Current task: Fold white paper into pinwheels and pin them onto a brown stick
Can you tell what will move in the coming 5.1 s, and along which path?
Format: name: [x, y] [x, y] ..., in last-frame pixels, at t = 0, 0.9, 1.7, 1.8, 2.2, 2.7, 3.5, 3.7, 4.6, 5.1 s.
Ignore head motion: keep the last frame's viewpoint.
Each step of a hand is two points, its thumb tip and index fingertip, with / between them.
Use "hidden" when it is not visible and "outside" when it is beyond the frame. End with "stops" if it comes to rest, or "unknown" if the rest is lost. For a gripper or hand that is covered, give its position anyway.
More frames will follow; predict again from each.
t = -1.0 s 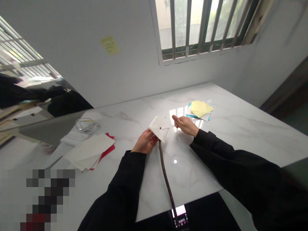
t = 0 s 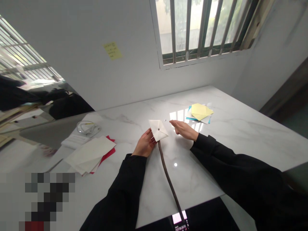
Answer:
right hand: [171, 120]/[170, 131] [171, 121]/[168, 118] [171, 122]/[168, 118] [171, 122]/[172, 129] [171, 122]/[173, 130] [172, 121]/[178, 134] [170, 122]/[169, 125] [171, 122]/[168, 120] [171, 122]/[177, 134] [170, 123]/[177, 136]

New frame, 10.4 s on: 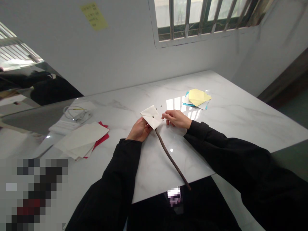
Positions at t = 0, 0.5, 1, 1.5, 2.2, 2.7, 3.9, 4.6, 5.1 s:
right hand: [162, 115]/[163, 121] [163, 115]/[163, 121] [162, 115]/[163, 120] [160, 117]/[161, 120] [159, 123]/[157, 119] stops

